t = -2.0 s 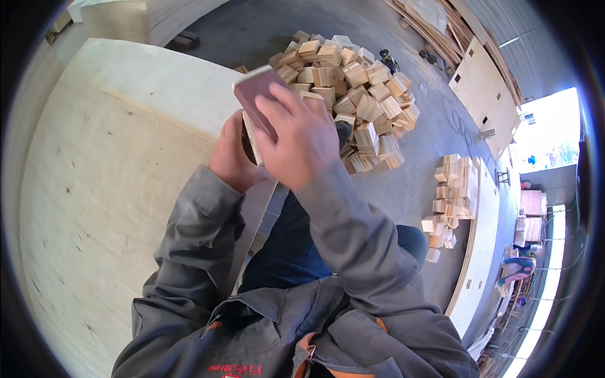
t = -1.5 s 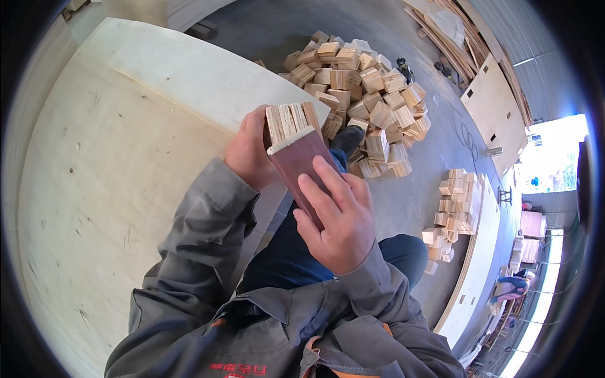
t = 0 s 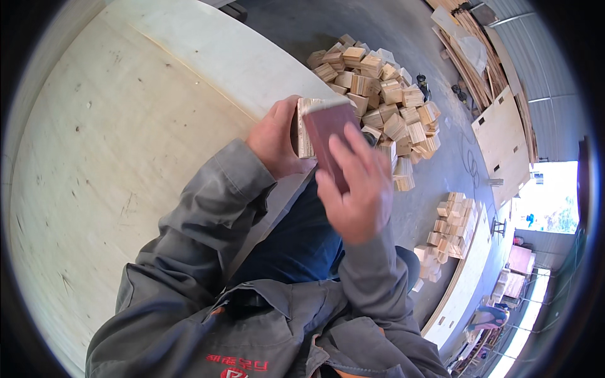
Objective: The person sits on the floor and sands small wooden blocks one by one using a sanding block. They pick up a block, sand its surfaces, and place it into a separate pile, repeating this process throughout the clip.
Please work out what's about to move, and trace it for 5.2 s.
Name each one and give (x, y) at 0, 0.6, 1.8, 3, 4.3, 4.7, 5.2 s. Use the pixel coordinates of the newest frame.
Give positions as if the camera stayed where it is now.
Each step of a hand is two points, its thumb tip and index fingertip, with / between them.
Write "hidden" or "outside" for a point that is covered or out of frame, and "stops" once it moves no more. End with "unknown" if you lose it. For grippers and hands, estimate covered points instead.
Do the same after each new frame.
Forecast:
reddish-brown sanding block: (333, 142) (340, 81) (367, 162) (347, 155) (326, 87) (367, 123) (333, 103)
layered plywood block: (310, 128) (317, 127) (314, 122) (308, 122) (304, 122) (319, 132) (298, 103)
left hand: (315, 161)/(304, 102) (311, 160)/(304, 100) (310, 149)/(303, 82) (312, 155)/(298, 98) (315, 156)/(299, 97) (320, 156)/(306, 90) (307, 140)/(273, 72)
right hand: (324, 176)/(333, 139) (335, 104)/(343, 77) (360, 175)/(375, 156) (329, 186)/(348, 154) (322, 112)/(339, 83) (359, 133)/(373, 123) (318, 127)/(336, 103)

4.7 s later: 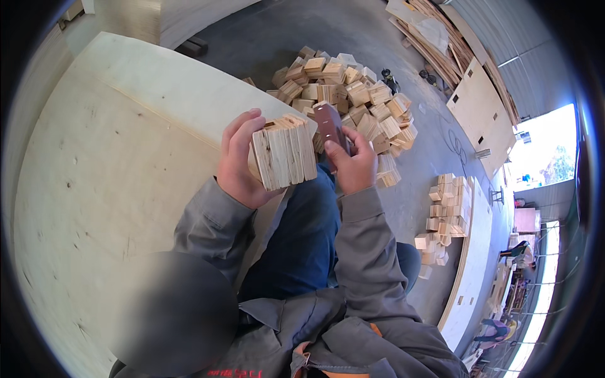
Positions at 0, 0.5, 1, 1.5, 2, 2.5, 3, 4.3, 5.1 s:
reddish-brown sanding block: (331, 132) (295, 121) (274, 123) stops
layered plywood block: (283, 153) (259, 131) (259, 132) (290, 139) (426, 201) (361, 306) (355, 286) hidden hidden
left hand: (290, 175)/(261, 118) (272, 164)/(231, 107) (253, 155)/(240, 104) (262, 166)/(248, 104) (223, 131)/(216, 105) (209, 122)/(202, 101) (189, 113)/(184, 95) (231, 123)/(224, 104) (227, 139)/(222, 123)
right hand: (325, 144)/(338, 131) (286, 147)/(299, 120) (298, 176)/(323, 110) (291, 175)/(327, 109) (417, 207)/(439, 198) (363, 302)/(358, 305) (364, 283)/(355, 284) (382, 281)/(380, 282) (403, 211)/(408, 207)

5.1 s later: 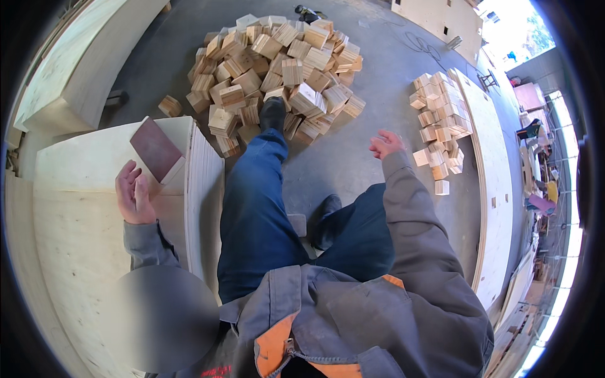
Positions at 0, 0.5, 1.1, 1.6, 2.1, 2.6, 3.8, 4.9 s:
reddish-brown sanding block: (156, 149) (156, 149) (156, 149) (156, 149) (156, 149) (162, 146) (170, 156) (176, 171)
layered plywood block: (318, 80) (318, 80) (299, 75) (264, 81) (150, 153) (126, 163) (159, 161) (170, 157)
left hand: (137, 179)/(133, 166) (120, 207)/(118, 188) (116, 226)/(116, 198) (137, 193)/(120, 172) (173, 202)/(105, 166) (139, 182)/(106, 165) (178, 184)/(132, 151) (181, 182)/(139, 155)
right hand: (370, 138)/(377, 131) (307, 100)/(332, 85) (285, 74)/(308, 66) (260, 81)/(275, 65) (152, 186)/(143, 123) (167, 169)/(165, 127) (183, 195)/(164, 158) (186, 200)/(160, 165)

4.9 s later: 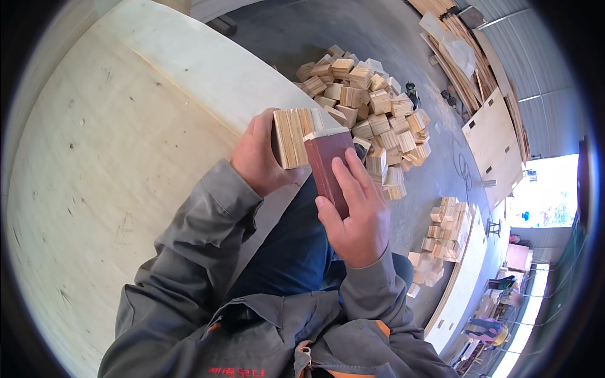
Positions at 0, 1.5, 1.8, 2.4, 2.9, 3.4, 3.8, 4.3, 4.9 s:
reddish-brown sanding block: (333, 168) (304, 133) (302, 152) (327, 167) (332, 120) (323, 160) (313, 143) (323, 128) (346, 158)
layered plywood block: (295, 137) (280, 143) (277, 130) (294, 137) (295, 135) (289, 134) (282, 138) (285, 135) (301, 137)
left hand: (297, 169)/(281, 112) (302, 161)/(290, 116) (305, 150)/(295, 117) (299, 170)/(281, 115) (300, 164)/(285, 112) (298, 166)/(282, 112) (304, 164)/(289, 117) stops
right hand: (325, 199)/(337, 157) (297, 166)/(302, 125) (298, 188)/(299, 144) (317, 201)/(328, 161) (321, 145)/(339, 111) (310, 190)/(323, 155) (303, 179)/(315, 142) (314, 156)/(329, 122) (339, 174)/(356, 151)

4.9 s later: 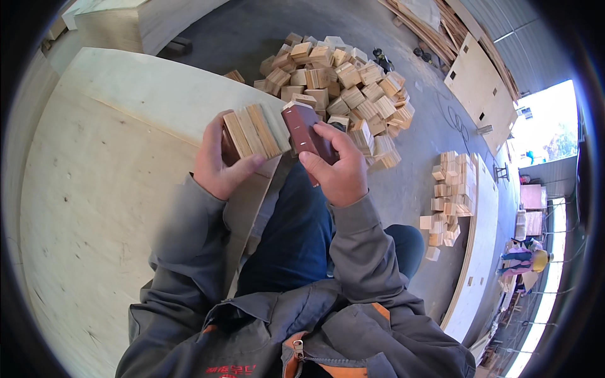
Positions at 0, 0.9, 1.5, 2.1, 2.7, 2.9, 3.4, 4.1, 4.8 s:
reddish-brown sanding block: (308, 140) (326, 147) (280, 125) (286, 165) (288, 168) (285, 159) (272, 130) (267, 97) (239, 94)
layered plywood block: (254, 132) (256, 135) (251, 137) (258, 132) (260, 132) (256, 134) (251, 138) (253, 136) (238, 140)
left hand: (262, 161)/(239, 113) (263, 166)/(225, 101) (270, 168)/(239, 118) stops
right hand: (304, 157)/(317, 129) (321, 166)/(335, 137) (282, 154)/(275, 121) (286, 201)/(280, 168) (285, 198)/(278, 164) (283, 192)/(275, 157) (270, 162)/(265, 126) (262, 125)/(260, 93) (238, 120)/(235, 90)

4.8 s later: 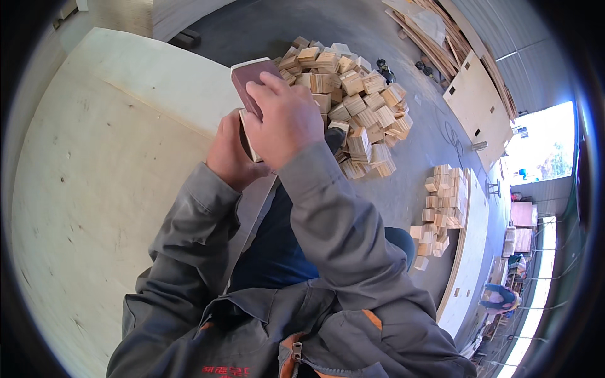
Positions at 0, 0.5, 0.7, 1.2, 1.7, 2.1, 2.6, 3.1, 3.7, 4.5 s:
reddish-brown sanding block: (258, 90) (284, 137) (285, 86) (299, 161) (293, 110) (291, 141) (318, 97) (318, 111) (299, 107) (306, 120)
layered plywood block: (249, 135) (256, 137) (269, 132) (272, 131) (270, 134) (266, 134) (297, 143) (296, 143) (266, 116) (269, 117)
left hand: (272, 163)/(253, 114) (277, 159)/(253, 114) (278, 164)/(252, 112) (280, 161)/(254, 114) (281, 164)/(256, 114) (280, 164)/(255, 113) (285, 167)/(264, 121) (272, 161)/(270, 127) (233, 133)/(245, 114) (274, 150)/(240, 95)
right hand: (255, 115)/(255, 85) (284, 168)/(281, 133) (283, 108)/(286, 81) (296, 194)/(295, 160) (290, 137)/(292, 104) (291, 173)/(289, 137) (315, 106)/(322, 90) (328, 109)/(323, 97) (303, 118)/(308, 94) (309, 125)/(312, 108)

